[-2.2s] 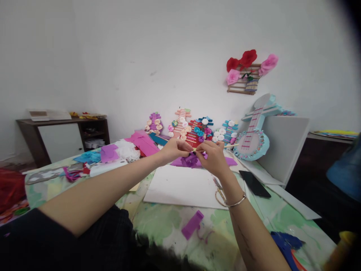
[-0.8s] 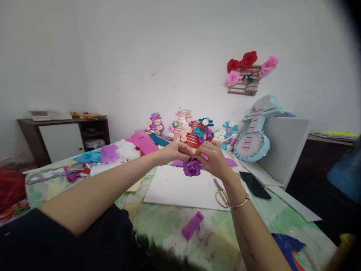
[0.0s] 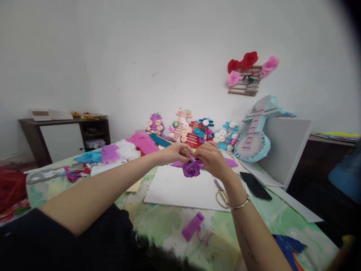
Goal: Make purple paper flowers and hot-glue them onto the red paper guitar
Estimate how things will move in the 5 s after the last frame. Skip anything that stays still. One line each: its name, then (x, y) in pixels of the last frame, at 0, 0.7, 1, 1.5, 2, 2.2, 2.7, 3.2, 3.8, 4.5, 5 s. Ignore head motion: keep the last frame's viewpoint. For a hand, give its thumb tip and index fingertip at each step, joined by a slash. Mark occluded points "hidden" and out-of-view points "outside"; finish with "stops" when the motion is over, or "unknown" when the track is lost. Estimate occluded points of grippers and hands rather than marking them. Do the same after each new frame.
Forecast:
purple paper flower: (191, 168) (191, 159) (190, 160) (189, 160) (190, 160) (189, 160) (190, 161) (190, 161) (191, 163) stops
thin wooden stick: (208, 139) (204, 132) (203, 132) (204, 131) (204, 131) (204, 132) (204, 131) (205, 131) (208, 136) stops
left hand: (191, 163)/(195, 156) (190, 155)/(185, 148) (192, 155)/(186, 148) (192, 157)/(187, 149) (191, 158)/(184, 148) (190, 159)/(183, 148) (190, 160)/(182, 150) (190, 160)/(182, 150) (191, 163)/(183, 150) stops
right hand: (198, 153)/(195, 160) (193, 152)/(194, 154) (196, 153)/(197, 156) (195, 154)/(197, 156) (195, 155)/(198, 158) (195, 154)/(198, 157) (195, 155)/(197, 157) (195, 155)/(197, 158) (198, 147)/(199, 150) stops

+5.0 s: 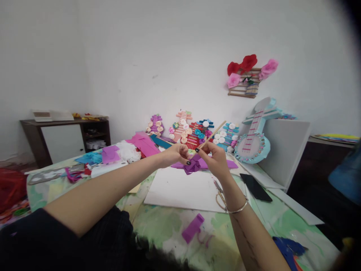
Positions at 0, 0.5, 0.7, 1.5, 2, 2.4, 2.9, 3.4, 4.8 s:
thin wooden stick: (208, 139) (208, 139) (209, 140) (208, 141) (212, 142) (229, 145) (219, 132) (214, 145) (202, 149)
right hand: (198, 149)/(200, 153) (198, 149)/(200, 153) (202, 146)/(202, 150) (202, 146)/(202, 149) (211, 140)/(212, 144) (220, 144)/(219, 134) (215, 148)/(211, 133) (205, 147)/(208, 142) (194, 152)/(196, 155)

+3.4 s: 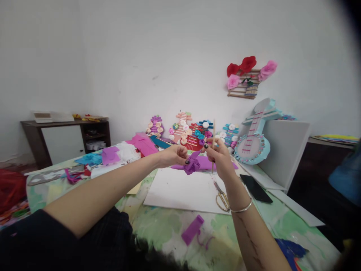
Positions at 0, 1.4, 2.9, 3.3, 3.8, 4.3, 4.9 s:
thin wooden stick: (213, 146) (202, 150) (202, 153) (205, 151) (203, 151) (206, 153) (208, 152)
left hand: (192, 165)/(184, 155) (195, 162)/(190, 154) (195, 160)/(191, 157) (196, 161)/(190, 157) (196, 159)/(194, 159) (199, 161)/(199, 158) (196, 159)/(195, 156)
right hand: (205, 148)/(208, 142) (194, 153)/(195, 156) (194, 157)/(194, 157) (195, 157)/(195, 156) (197, 152)/(201, 157) (198, 153)/(201, 157) (197, 155)/(199, 155)

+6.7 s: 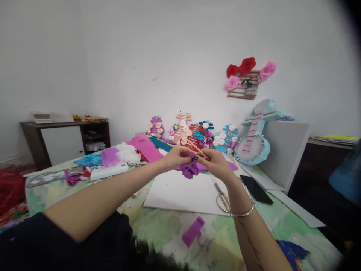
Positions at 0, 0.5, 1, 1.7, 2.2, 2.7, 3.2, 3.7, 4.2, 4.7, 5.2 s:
purple paper flower: (190, 169) (187, 166) (188, 166) (186, 164) (189, 165) (191, 165) (191, 164) (193, 163) (195, 162) (195, 159) (196, 158)
thin wooden stick: (205, 157) (205, 155) (205, 154) (208, 155) (213, 156) (213, 155) (213, 155) (216, 154) stops
left hand: (195, 162)/(196, 159) (191, 158)/(195, 153) (193, 158)/(196, 150) (192, 151)/(193, 149) (193, 153)/(194, 149) (193, 157)/(195, 152) (192, 157)/(197, 153) (192, 156)/(197, 152) stops
right hand: (196, 157)/(199, 163) (201, 154)/(207, 165) (201, 153)/(204, 161) (198, 153)/(204, 159) (201, 152)/(207, 160) (198, 152)/(208, 163) (198, 151)/(208, 162) (198, 150)/(207, 159) (199, 152)/(208, 155) (200, 151)/(204, 157) (199, 151)/(204, 155)

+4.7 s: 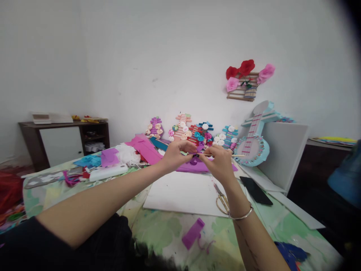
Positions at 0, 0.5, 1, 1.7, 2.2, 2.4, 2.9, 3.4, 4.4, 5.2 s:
right hand: (200, 152)/(204, 158) (199, 152)/(204, 156) (202, 155)/(199, 154) (203, 160)/(202, 163) (204, 157)/(203, 161) (203, 158)/(204, 161) stops

